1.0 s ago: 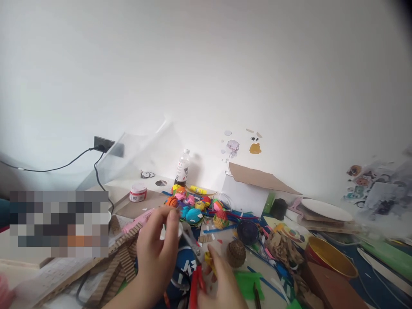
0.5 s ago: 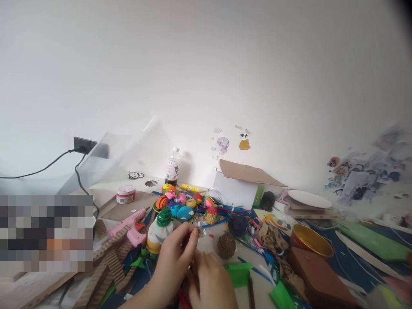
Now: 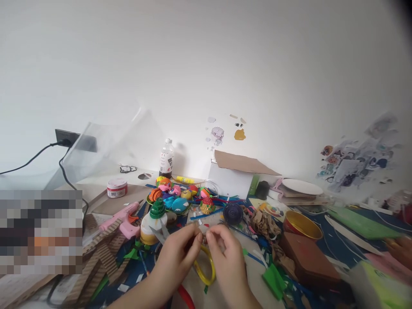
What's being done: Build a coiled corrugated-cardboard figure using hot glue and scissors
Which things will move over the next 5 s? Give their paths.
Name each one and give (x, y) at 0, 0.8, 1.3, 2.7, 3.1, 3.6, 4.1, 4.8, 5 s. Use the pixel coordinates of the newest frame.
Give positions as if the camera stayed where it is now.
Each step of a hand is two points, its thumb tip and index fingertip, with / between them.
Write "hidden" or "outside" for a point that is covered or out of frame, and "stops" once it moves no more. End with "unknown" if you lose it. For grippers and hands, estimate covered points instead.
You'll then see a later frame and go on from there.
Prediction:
red and yellow handled scissors: (192, 264) (192, 264) (192, 264) (159, 275) (151, 286) hidden hidden (148, 296) (148, 296)
small cardboard piece: (203, 228) (198, 223) (203, 227) (121, 180) (109, 178) (45, 174) outside (61, 184) (99, 184)
pink hot glue gun: (124, 221) (124, 221) (124, 221) (124, 221) (124, 221) (108, 222) (112, 206) (124, 194) (148, 201)
left hand: (202, 234)/(197, 249) (197, 224)/(193, 240) (206, 234)/(203, 247) (118, 184)/(120, 188) (108, 179)/(112, 185) (45, 177)/(58, 181) outside (65, 178)/(68, 184) (99, 179)/(100, 186)
right hand: (208, 233)/(204, 238) (207, 235)/(202, 223) (206, 230)/(205, 236) (177, 277)/(164, 259) (173, 286)/(159, 274) (117, 224)/(121, 214) (119, 214)/(115, 206) (132, 190)/(128, 195) (158, 197)/(149, 203)

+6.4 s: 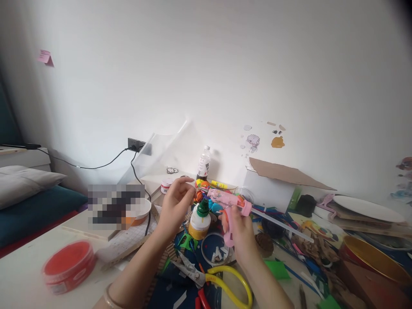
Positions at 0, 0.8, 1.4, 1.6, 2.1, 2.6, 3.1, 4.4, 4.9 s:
small cardboard piece: (192, 185) (192, 185) (192, 186) (191, 185) (191, 185) (177, 181) (185, 160) (272, 222) (273, 225)
pink hot glue gun: (230, 208) (230, 208) (229, 208) (228, 208) (228, 208) (215, 216) (172, 250) hidden hidden
left hand: (194, 187)/(194, 182) (194, 187)/(193, 182) (193, 187)/(193, 182) (193, 187)/(193, 182) (193, 186)/(193, 181) (174, 180)/(169, 172) (183, 159)/(178, 146) (271, 220)/(276, 218) (270, 229)/(278, 226)
right hand: (233, 202)/(229, 230) (232, 203)/(227, 231) (232, 205)/(227, 232) (231, 205)/(227, 231) (230, 205)/(227, 233) (212, 218)/(210, 223) (181, 259)/(176, 232) (273, 238)/(258, 226) (272, 239)/(257, 227)

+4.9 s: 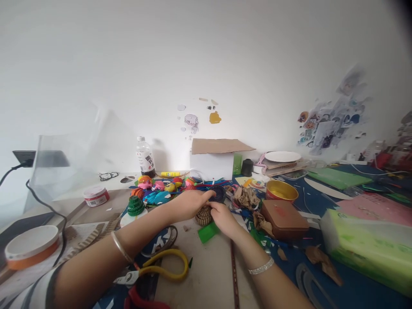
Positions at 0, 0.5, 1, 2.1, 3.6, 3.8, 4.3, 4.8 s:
brown coiled cardboard figure: (204, 215) (203, 214) (204, 214) (207, 207) (197, 212) stops
left hand: (204, 203)/(213, 198) (207, 201)/(203, 203) (206, 202)/(201, 206) (196, 187)/(195, 190) (196, 206)/(202, 203) (195, 210)/(201, 204) (193, 213)/(200, 202) (194, 214)/(201, 202)
right hand: (212, 210)/(200, 206) (211, 211)/(200, 206) (202, 219)/(199, 205) (204, 206)/(205, 196) (205, 203)/(202, 197) (207, 202)/(206, 203) (206, 204)/(206, 206) (206, 204)/(206, 207)

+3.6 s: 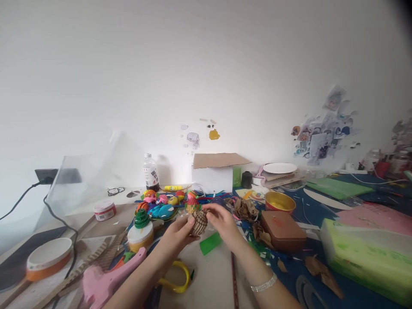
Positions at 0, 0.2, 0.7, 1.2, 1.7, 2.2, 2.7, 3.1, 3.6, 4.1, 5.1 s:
left hand: (198, 216)/(204, 214) (197, 220)/(203, 215) (195, 223)/(201, 213) (196, 223)/(202, 213) (194, 223)/(200, 211) (191, 219)/(199, 212) (191, 226)/(194, 209) (189, 222)/(195, 207) (189, 219)/(197, 210) (192, 220)/(201, 215) (191, 224)/(192, 208)
right hand: (206, 214)/(203, 208) (207, 212)/(207, 214) (207, 215)/(207, 216) (206, 215)/(207, 217) (206, 215)/(207, 218) (198, 225)/(195, 214) (199, 226)/(195, 210) (200, 224)/(195, 210) (199, 221)/(193, 212) (199, 220)/(197, 210) (197, 225)/(196, 208)

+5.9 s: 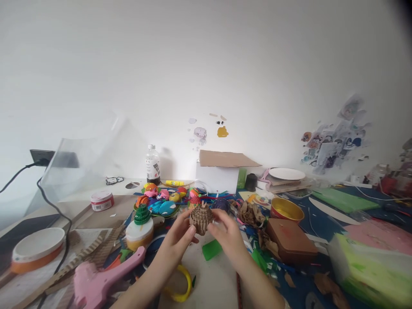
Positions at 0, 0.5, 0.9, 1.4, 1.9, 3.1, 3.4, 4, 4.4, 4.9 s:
brown coiled cardboard figure: (201, 219) (199, 219) (198, 220) (205, 216) (198, 228) (193, 231) (197, 238) (196, 229) (193, 229) (193, 234)
left hand: (198, 225)/(198, 210) (195, 222)/(196, 210) (194, 219)/(199, 209) (184, 212)/(184, 205) (201, 243)/(199, 209) (195, 244)/(189, 206) (200, 257)/(192, 203) (185, 227)/(196, 215) (197, 242)/(198, 216) (201, 251)/(193, 219)
right hand: (207, 224)/(206, 213) (202, 227)/(200, 214) (203, 227)/(201, 210) (206, 223)/(207, 210) (202, 236)/(203, 221) (211, 238)/(203, 219) (215, 234)/(203, 222) (208, 236)/(206, 237) (203, 236)/(207, 248) (209, 235)/(209, 248)

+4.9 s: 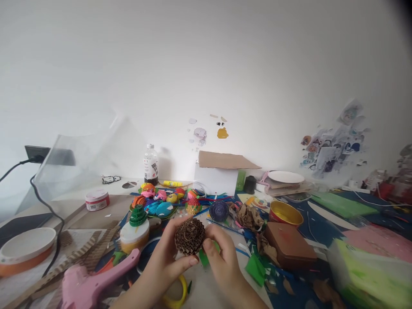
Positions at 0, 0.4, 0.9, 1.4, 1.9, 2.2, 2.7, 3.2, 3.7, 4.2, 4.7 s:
brown coiled cardboard figure: (190, 237) (194, 243) (190, 237) (190, 233) (190, 235) (190, 234) (191, 236) (194, 228) (197, 231) (199, 230) (203, 229)
left hand: (198, 255)/(191, 221) (203, 261)/(193, 236) (201, 251)/(188, 225) (199, 249)/(192, 217) (198, 246)/(193, 219) (198, 244)/(193, 218) (199, 249)/(194, 220) (198, 241)/(197, 210) (200, 244)/(192, 206) (199, 246)/(193, 210) (190, 235)/(198, 216)
right hand: (206, 239)/(206, 252) (212, 242)/(209, 261) (209, 241)/(204, 250) (201, 246)/(199, 215) (199, 246)/(196, 219) (202, 240)/(195, 213) (206, 239)/(196, 213) (211, 224)/(202, 212) (206, 242)/(205, 207) (195, 245)/(202, 210) (197, 246)/(207, 207)

